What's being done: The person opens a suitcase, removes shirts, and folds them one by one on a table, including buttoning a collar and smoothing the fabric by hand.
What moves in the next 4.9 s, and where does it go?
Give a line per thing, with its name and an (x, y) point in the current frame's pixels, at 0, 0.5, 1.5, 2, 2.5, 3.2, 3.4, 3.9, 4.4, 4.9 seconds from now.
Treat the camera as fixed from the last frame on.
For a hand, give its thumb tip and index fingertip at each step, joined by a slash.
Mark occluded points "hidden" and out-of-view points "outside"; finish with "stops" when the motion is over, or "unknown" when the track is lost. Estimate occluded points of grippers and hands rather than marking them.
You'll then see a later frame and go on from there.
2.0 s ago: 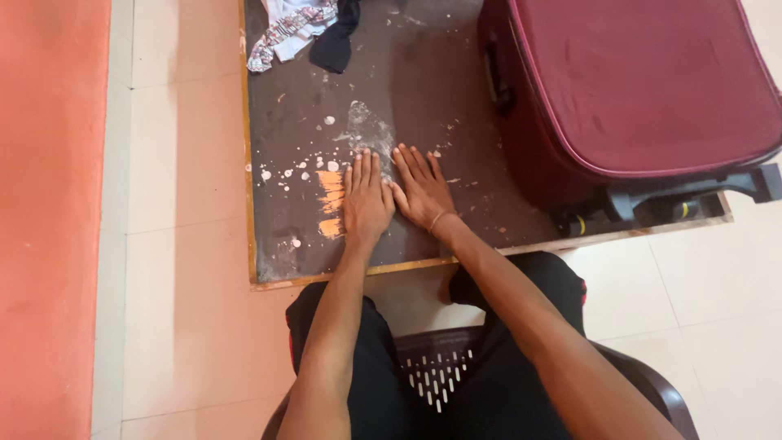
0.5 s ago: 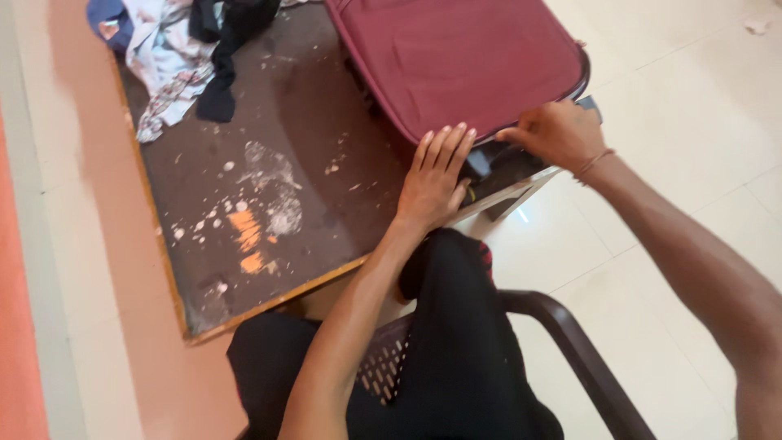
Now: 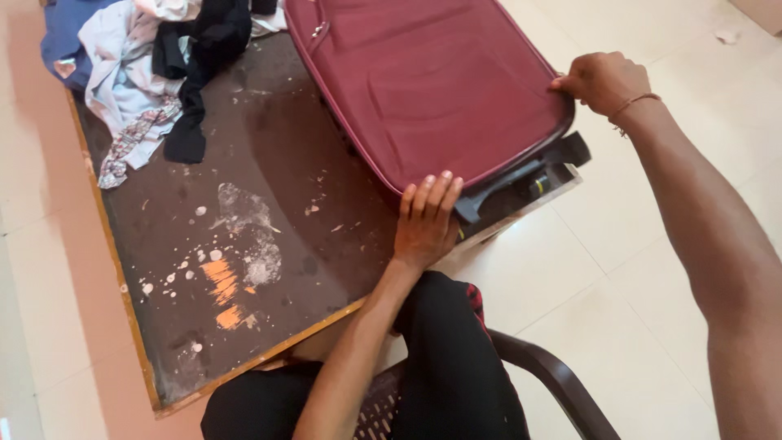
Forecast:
maroon suitcase: (434, 95) (448, 96) (461, 100) (467, 108) (472, 115) (380, 78) (398, 103) (442, 112) (454, 103) (462, 98)
left hand: (453, 213)/(458, 180) (446, 238)/(452, 192) (397, 252)/(399, 205) (406, 283)/(397, 235) (404, 283)/(395, 235) (396, 276)/(395, 236) (405, 267)/(390, 231) (398, 264)/(389, 236) stops
right hand: (551, 85)/(576, 90) (524, 53)/(542, 53) (320, 21)/(324, 19) unknown

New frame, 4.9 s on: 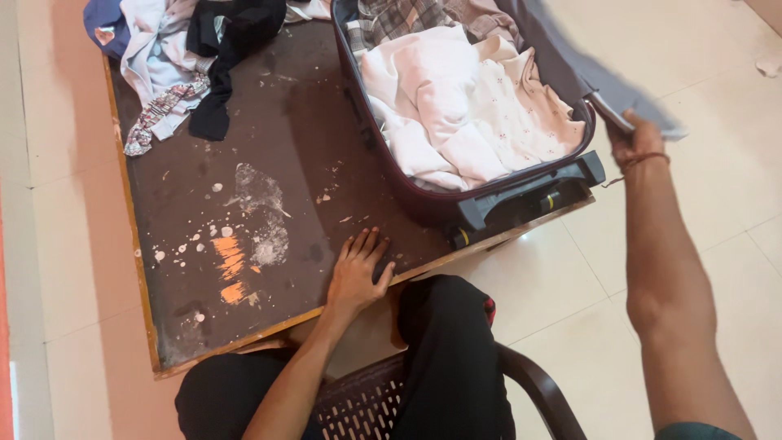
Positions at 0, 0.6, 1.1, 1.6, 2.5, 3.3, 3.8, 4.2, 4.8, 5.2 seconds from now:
pale pink patterned shirt: (528, 112) (528, 112) (528, 112) (524, 104) (520, 98) (471, 148) (375, 245) (312, 322) (265, 283) (255, 260)
left hand: (391, 265)/(384, 237) (393, 263)/(385, 238) (391, 284)/(385, 262) (393, 293)/(382, 281) (400, 295)/(386, 268) (389, 285)/(391, 272) (349, 251)/(407, 222) (293, 305)/(326, 280) (250, 279)/(279, 257) (245, 276)/(270, 257)
right hand: (629, 107)/(624, 106) (602, 156)/(613, 141) (509, 113)/(508, 109) (496, 139)/(495, 125) (549, 82)/(554, 83) unknown

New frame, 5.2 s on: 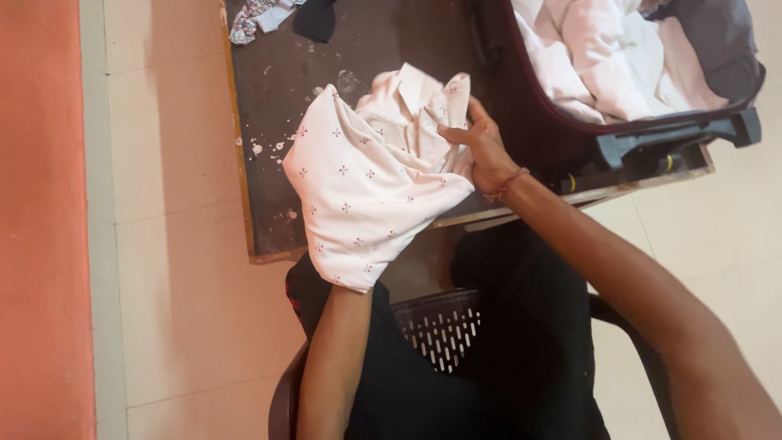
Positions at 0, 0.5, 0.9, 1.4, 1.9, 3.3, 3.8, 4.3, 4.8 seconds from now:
pale pink patterned shirt: (373, 171) (377, 169) (365, 115) (352, 94) (359, 91) (367, 92) (369, 107) (383, 124) (389, 123)
left hand: (345, 191)/(369, 177) (337, 173)/(358, 162) (331, 130)/(349, 122) (283, 101)/(291, 99) (319, 106)/(307, 92) (325, 100)/(318, 91) (411, 164)/(409, 154) (417, 223)/(418, 209) (374, 212)/(375, 198)
right hand: (443, 131)/(448, 94) (432, 123)/(432, 82) (410, 64)/(411, 23) (404, 58)/(422, 31) (425, 191)/(432, 164) (430, 221)/(420, 215) (431, 224)/(423, 216) (463, 207)/(466, 186) (468, 193)/(461, 177)

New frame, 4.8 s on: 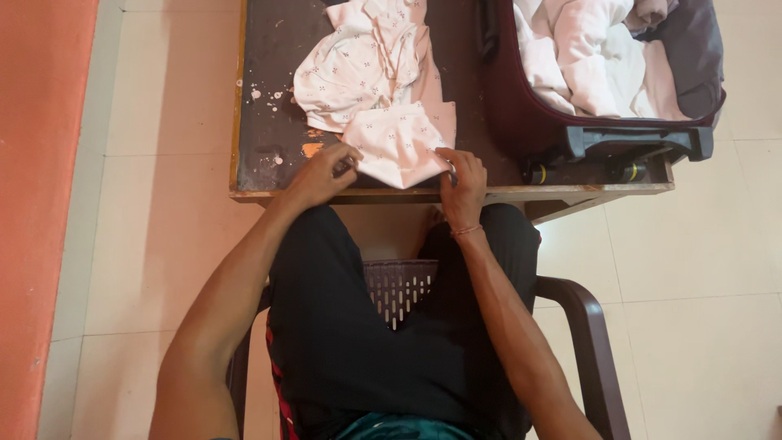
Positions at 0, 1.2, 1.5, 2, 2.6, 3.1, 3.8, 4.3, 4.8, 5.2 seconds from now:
pale pink patterned shirt: (381, 92) (381, 116) (379, 121) (384, 115) (389, 111) (393, 163) (389, 146) stops
left hand: (353, 174)/(356, 161) (336, 161)/(325, 158) (338, 164)/(334, 159) (343, 150)/(345, 151) (332, 163)/(348, 145) (349, 323)/(360, 315) (379, 299)/(384, 280) (340, 120)/(336, 99) (352, 76)/(344, 47) (348, 70)/(338, 43)
right hand: (445, 169)/(439, 152) (438, 156)/(456, 136) (431, 157)/(449, 137) (447, 155)/(450, 144) (486, 165)/(482, 145) (485, 236)/(481, 256) (431, 254)/(442, 243) (391, 111)/(397, 89) (375, 68)/(376, 43) (374, 61)/(377, 36)

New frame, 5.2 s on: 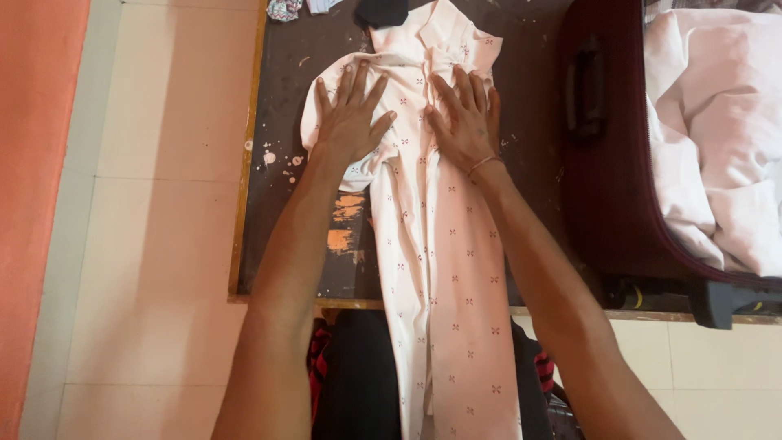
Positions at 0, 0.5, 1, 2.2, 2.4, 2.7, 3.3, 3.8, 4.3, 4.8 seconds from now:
pale pink patterned shirt: (428, 202) (428, 202) (428, 202) (428, 202) (433, 203) (445, 197) (444, 189) (454, 190) (455, 198) (452, 204)
left hand: (392, 116)/(382, 76) (391, 278)/(378, 213) outside/(412, 410) outside outside/(447, 409) (442, 414)/(455, 386) (437, 401)/(448, 372) (431, 418)/(441, 382) (439, 437)/(448, 399) outside/(437, 431)
right hand: (429, 111)/(435, 77) (429, 236)/(463, 191) (484, 379)/(544, 351) (531, 395)/(575, 356) (463, 351)/(485, 309) (376, 222)/(381, 203) (332, 165)/(328, 147) (399, 45)/(399, 44) (455, 57)/(468, 35) (416, 79)/(448, 65)

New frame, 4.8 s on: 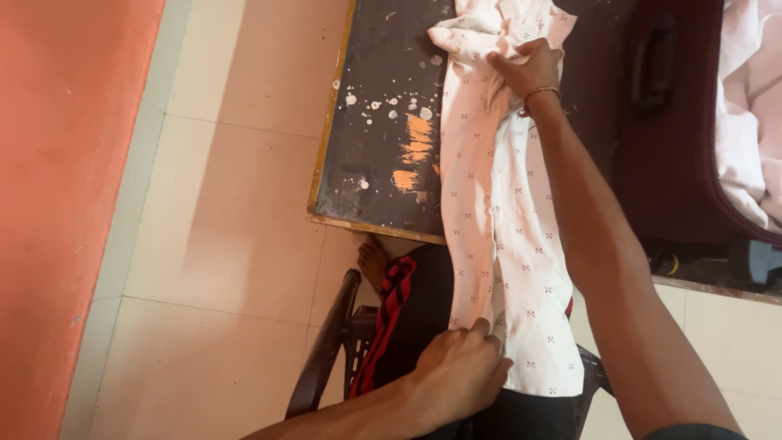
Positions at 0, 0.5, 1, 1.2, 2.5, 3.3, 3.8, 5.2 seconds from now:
pale pink patterned shirt: (501, 183) (501, 188) (481, 197) (473, 200) (474, 187) stops
left hand: (497, 370)/(484, 358) (424, 346)/(439, 330) (402, 359)/(399, 362) (392, 362)/(395, 359) (388, 356)/(400, 333) (395, 278)/(374, 264) (409, 132)/(399, 92) (393, 244)/(377, 219)
right hand: (492, 61)/(522, 53) (509, 24)/(543, 19) (433, 0)/(428, 11) (401, 7)/(399, 18) (423, 259)/(423, 219) (521, 350)/(562, 314) (539, 203)/(562, 175) (478, 187)/(522, 155)

